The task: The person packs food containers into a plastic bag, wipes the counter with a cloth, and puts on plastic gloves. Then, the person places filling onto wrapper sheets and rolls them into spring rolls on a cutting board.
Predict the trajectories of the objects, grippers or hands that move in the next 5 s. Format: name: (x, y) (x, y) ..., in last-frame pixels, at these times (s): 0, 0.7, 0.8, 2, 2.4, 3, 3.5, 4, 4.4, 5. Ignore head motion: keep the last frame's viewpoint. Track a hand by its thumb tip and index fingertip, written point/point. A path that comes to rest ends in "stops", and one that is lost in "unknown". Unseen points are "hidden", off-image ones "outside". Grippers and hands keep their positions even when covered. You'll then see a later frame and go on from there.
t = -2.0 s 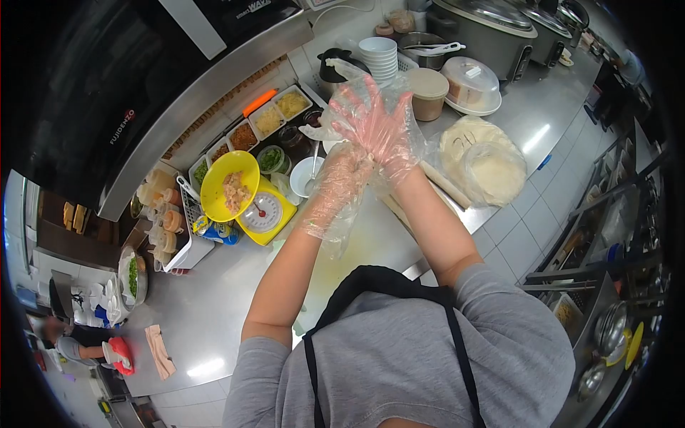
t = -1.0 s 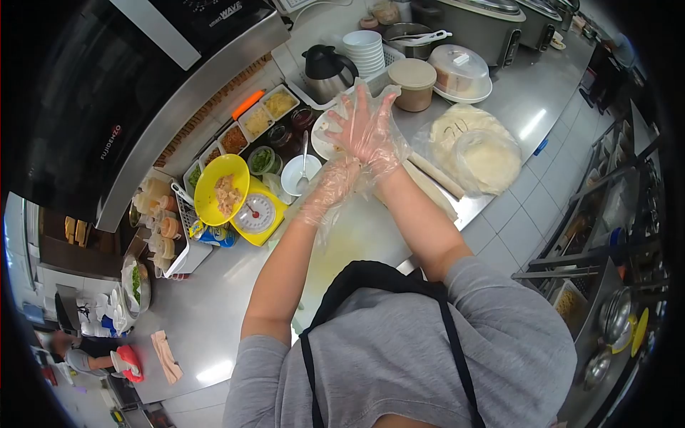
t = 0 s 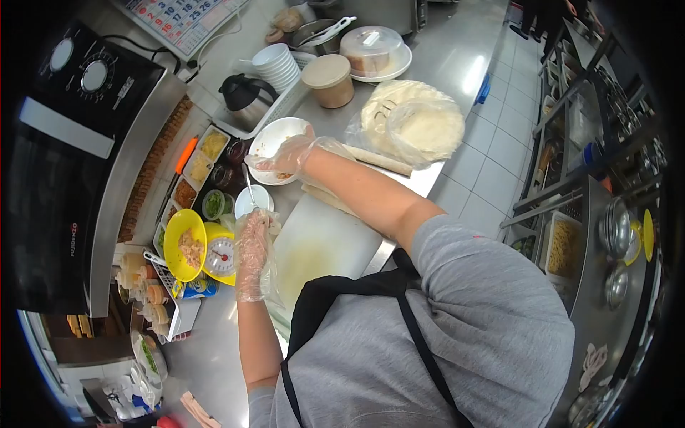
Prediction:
round spring roll wrapper sheet: (426, 128) (433, 126) (434, 126) (436, 127) (431, 128) (426, 123) (424, 106) (436, 69) (289, 213) (296, 275)
left hand: (267, 220)/(267, 216) (425, 146)/(420, 135) (432, 147)/(427, 136) (421, 135)/(415, 135) (423, 129)/(416, 131) (424, 107)/(418, 101) (427, 58)/(422, 50) (400, 25)/(399, 21) (218, 207)/(218, 202) (278, 320)/(273, 311)
right hand: (255, 168)/(275, 151) (524, 116)/(514, 115) (525, 120)/(517, 119) (463, 146)/(461, 135) (445, 133)/(444, 124) (432, 153)/(425, 133) (435, 141)/(431, 123) (445, 77)/(496, 44) (321, 159)/(299, 153) (335, 280)/(327, 271)

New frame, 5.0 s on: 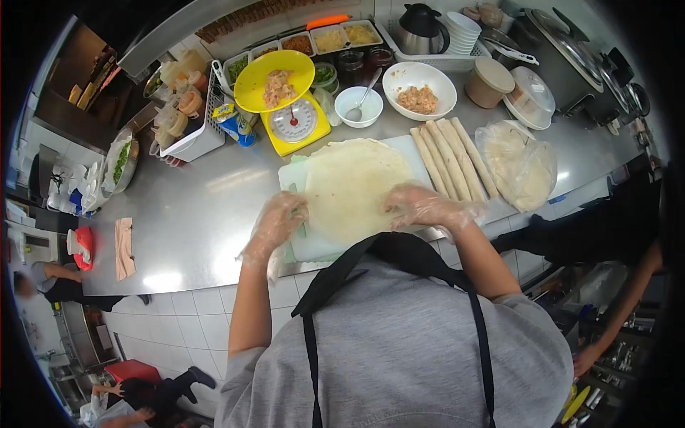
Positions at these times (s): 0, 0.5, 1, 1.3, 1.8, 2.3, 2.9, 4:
round spring roll wrapper sheet: (356, 189) (357, 192) (391, 172) (385, 179) (370, 186) (364, 190) stops
portion of pink meat filling: (277, 87) (277, 87) (277, 87) (277, 87) (277, 87) (277, 87) (277, 87) (309, 134)
left hand: (300, 215)/(302, 202) (322, 177)/(305, 155) (382, 155)/(374, 126) (341, 197)/(338, 179) (317, 187)/(302, 169) (308, 200)/(297, 178) (338, 202)/(321, 175) (330, 194)/(321, 175)
right hand: (394, 221)/(390, 208) (387, 158)/(391, 147) (400, 129)/(392, 117) (351, 145)/(334, 130) (419, 188)/(419, 177) (399, 174)/(401, 155) (388, 148)/(390, 143) (310, 164)/(303, 143)

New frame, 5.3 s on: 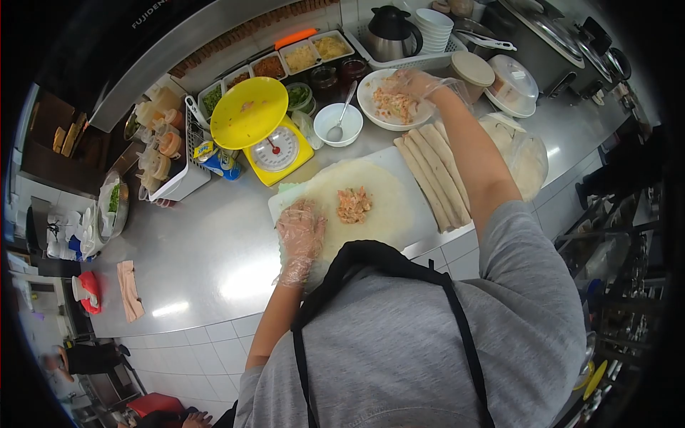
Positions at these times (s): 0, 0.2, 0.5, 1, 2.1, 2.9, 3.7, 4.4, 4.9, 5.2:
portion of pink meat filling: hidden hidden (388, 104) (399, 101) (401, 102) (255, 89) (256, 109) stops
right hand: (389, 95)/(396, 79) (388, 96)/(392, 81) (396, 124)/(384, 107) (412, 110)/(397, 92) (401, 103)/(395, 87) (257, 103)/(250, 71) (340, 35)/(330, 39) (392, 102)/(400, 94) (393, 112)/(398, 99) (387, 111)/(388, 99)

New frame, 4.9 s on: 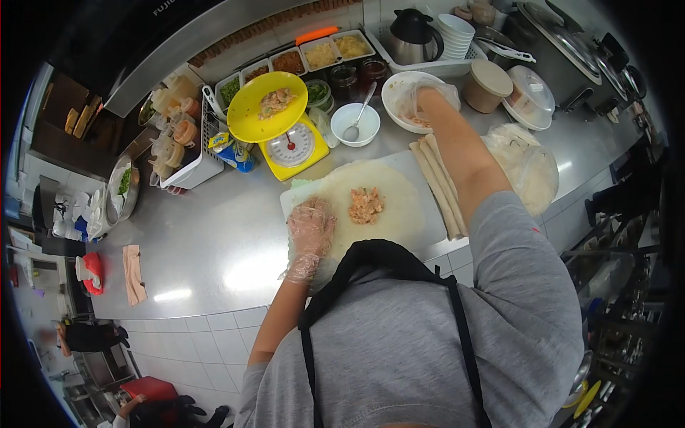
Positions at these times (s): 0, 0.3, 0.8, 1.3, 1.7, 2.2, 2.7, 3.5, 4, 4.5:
right hand: (411, 115)/(416, 103) (404, 115)/(407, 103) (400, 106)/(397, 93) (370, 61)/(364, 48) (237, 81)/(239, 81) (251, 48)/(254, 52) (332, 24)/(311, 26) (255, 128)/(256, 122) (262, 94)/(263, 87) (286, 73)/(280, 54)

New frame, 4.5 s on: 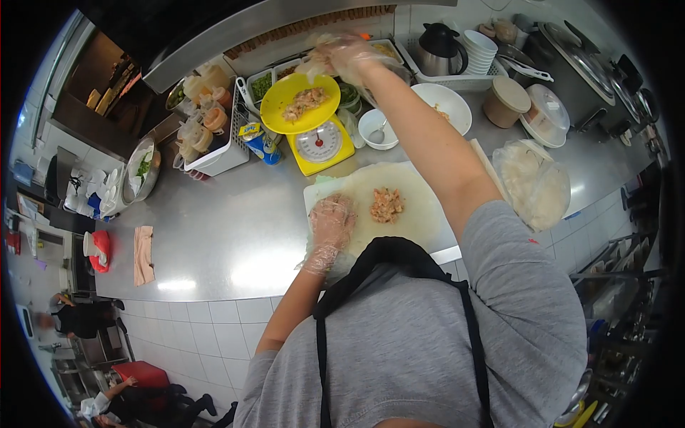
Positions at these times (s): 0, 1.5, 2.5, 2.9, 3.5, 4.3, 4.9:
left hand: (351, 216)/(347, 200) (352, 216)/(346, 199) (352, 217)/(348, 199) (352, 218)/(347, 200) (362, 185)/(352, 168) (455, 161)/(447, 156) (311, 208)/(307, 202)
right hand: (323, 72)/(318, 54) (298, 94)/(292, 87) (381, 63)/(387, 58) (437, 119)/(443, 113) (444, 83)/(458, 63) (450, 80)/(441, 79) (419, 130)/(413, 104)

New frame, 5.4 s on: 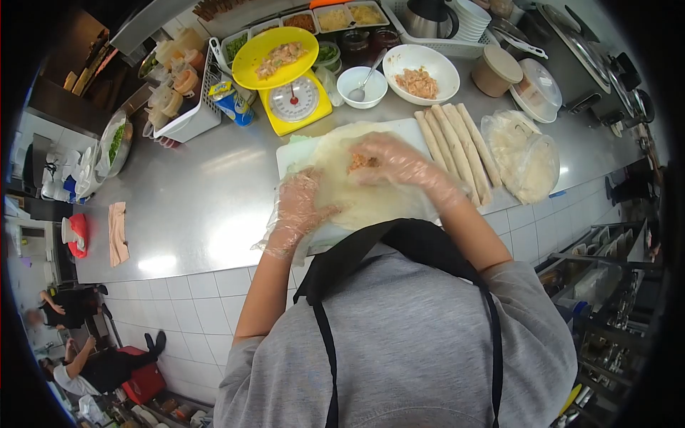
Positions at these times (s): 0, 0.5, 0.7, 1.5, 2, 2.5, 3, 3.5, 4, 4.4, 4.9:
portion of pink meat filling: (363, 164) (389, 142) (368, 172) (366, 184) (368, 179) (371, 181) (374, 180) (367, 181) (374, 186) (378, 185) (379, 186)
left hand: (338, 205)/(320, 172) (336, 216)/(315, 173) (337, 216)/(316, 173) (361, 200)/(360, 175) (362, 197)/(362, 169) (353, 196)/(353, 178) (373, 189)/(374, 170) (345, 199)/(341, 165) (370, 195)/(370, 177) (377, 198)/(378, 177) (392, 193)/(393, 167)
right hand: (361, 179)/(352, 152) (380, 148)/(379, 142) (364, 188)/(355, 171) (382, 195)/(376, 167) (383, 192)/(375, 169) (386, 188)/(385, 172) (386, 192)/(381, 171) (398, 196)/(391, 169) (398, 184)/(395, 181) (405, 189)/(405, 181) (404, 198)/(400, 175)

